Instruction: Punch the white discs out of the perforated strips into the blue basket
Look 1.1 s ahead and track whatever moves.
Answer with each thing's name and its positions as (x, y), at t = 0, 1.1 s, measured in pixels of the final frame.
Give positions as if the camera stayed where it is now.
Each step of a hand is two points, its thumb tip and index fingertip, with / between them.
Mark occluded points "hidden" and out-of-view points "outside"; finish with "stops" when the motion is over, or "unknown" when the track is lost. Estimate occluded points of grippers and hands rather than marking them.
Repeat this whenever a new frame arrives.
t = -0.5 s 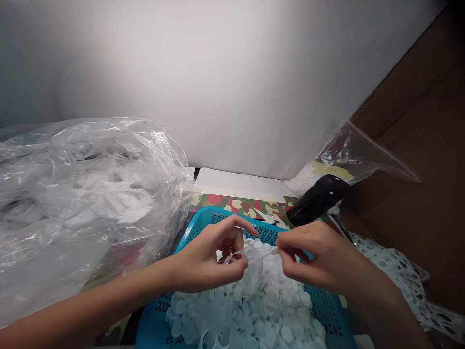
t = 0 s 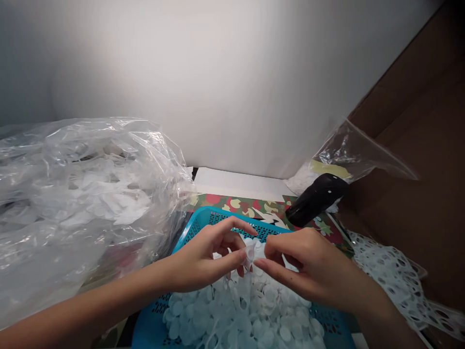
left hand: (249, 253)/(256, 239) (246, 262)/(265, 244)

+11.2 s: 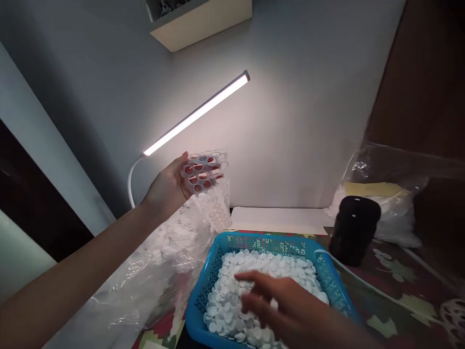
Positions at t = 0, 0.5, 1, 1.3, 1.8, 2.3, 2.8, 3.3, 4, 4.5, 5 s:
translucent perforated strip with white discs: (211, 194) (282, 294) (266, 313) (264, 305) (265, 298) (265, 303) (270, 314) (271, 320) (272, 328) (275, 331) (271, 320)
small metal snips: hidden hidden hidden hidden hidden hidden hidden hidden hidden (337, 265) (301, 268)
left hand: (190, 154)/(214, 161) outside (258, 336)/(270, 334) (246, 250)/(250, 251) (249, 250)/(252, 259) (254, 258)/(258, 258) (260, 274)/(267, 262) (257, 272)/(267, 263) (255, 269)/(263, 261) (255, 271)/(264, 261) (255, 274)/(266, 263)
right hand: (249, 289)/(236, 284) (273, 235)/(258, 237) (260, 272)/(247, 263) (266, 262)/(256, 254) (270, 262)/(267, 259) (283, 252)/(277, 246) (352, 254)/(341, 249) (409, 281)/(408, 272) (422, 256)/(420, 255) (369, 240)/(366, 236) (306, 255)/(305, 254)

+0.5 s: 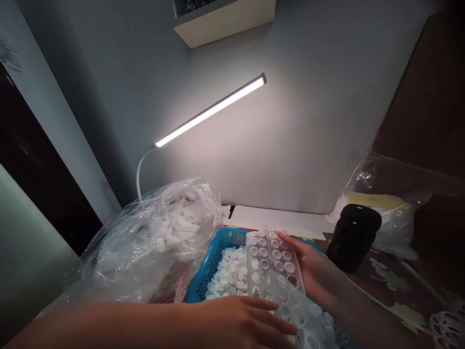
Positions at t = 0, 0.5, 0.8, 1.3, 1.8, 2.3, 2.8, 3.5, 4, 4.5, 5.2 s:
translucent perforated strip with white discs: (280, 286) (264, 301) (261, 295) (262, 289) (263, 293) (266, 305) (266, 310) (266, 317) (269, 320) (266, 310) (266, 310)
small metal snips: hidden hidden hidden hidden hidden hidden hidden hidden (333, 265) (298, 266) (308, 266)
left hand: outside (256, 319)/(267, 318) (248, 244)/(250, 246) (250, 245)/(252, 253) (255, 253)/(257, 253) (258, 268)/(265, 258) (256, 266)/(266, 258) stops
right hand: (274, 233)/(260, 233) (260, 265)/(248, 256) (267, 257)/(257, 249) (270, 257)/(266, 255) (282, 249)/(277, 243) (348, 258)/(337, 253) (399, 288)/(399, 280) (413, 265)/(412, 264) (366, 243)/(363, 241) (304, 255)/(303, 254) (311, 269)/(305, 264)

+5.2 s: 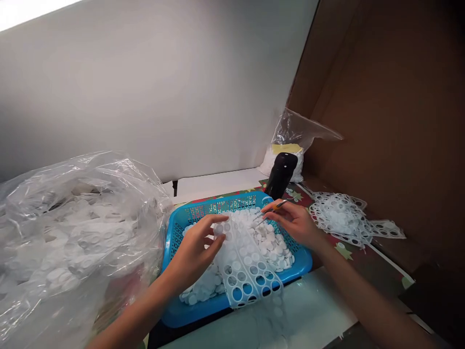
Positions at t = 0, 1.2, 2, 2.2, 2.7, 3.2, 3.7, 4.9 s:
small metal snips: (268, 213) (267, 228) (264, 240) (264, 240) (260, 236) (260, 237) (254, 235) (250, 244)
left hand: (225, 236)/(231, 222) (224, 234)/(233, 219) (226, 233)/(234, 218) (226, 233)/(235, 219) (227, 233)/(236, 219) (227, 236)/(238, 219) (224, 234)/(236, 216) (223, 238)/(228, 238)
right hand: (271, 214)/(265, 213) (265, 234)/(263, 227) (262, 250)/(258, 241) (261, 249)/(257, 239) (258, 245)/(252, 237) (259, 246)/(252, 237) (253, 245)/(245, 238) (250, 252)/(242, 245)

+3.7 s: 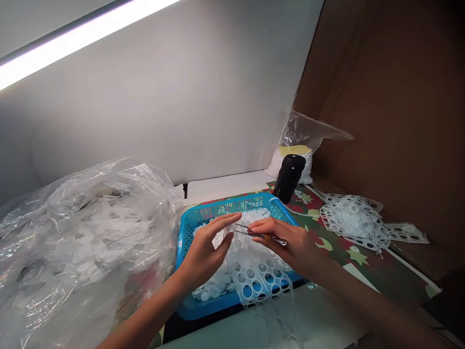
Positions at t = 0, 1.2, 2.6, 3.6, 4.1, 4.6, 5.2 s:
small metal snips: (262, 235) (258, 243) (256, 247) (256, 246) (321, 197) hidden hidden
left hand: (233, 233)/(244, 216) (231, 238)/(236, 237) (236, 233)/(241, 237) (239, 237)/(243, 241) (235, 231)/(239, 235) (234, 232)/(238, 238) (234, 236)/(238, 241)
right hand: (260, 244)/(253, 237) (258, 251)/(250, 244) (257, 254)/(247, 248) (258, 254)/(247, 248) (314, 190)/(312, 191) (304, 209)/(302, 207) (272, 221)/(267, 214)

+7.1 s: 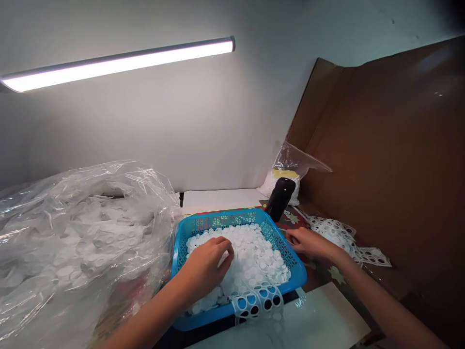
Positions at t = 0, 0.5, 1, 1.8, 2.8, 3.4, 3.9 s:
translucent perforated strip with white discs: (252, 288) (247, 278) (246, 276) (245, 277) (243, 273) stops
white-handled craft knife: (286, 232) (275, 220) (245, 230) (245, 235) (252, 232) (243, 245) (257, 234)
left hand: (230, 254)/(232, 259) (221, 238)/(222, 243) (221, 237)/(224, 241) (220, 237)/(224, 242) (219, 226)/(220, 230) stops
right hand: (287, 244)/(291, 246) (269, 225)/(262, 226) (240, 236)/(233, 239) (238, 243)/(230, 243) (243, 238)/(235, 235) (240, 248)/(227, 247) (246, 237)/(238, 236)

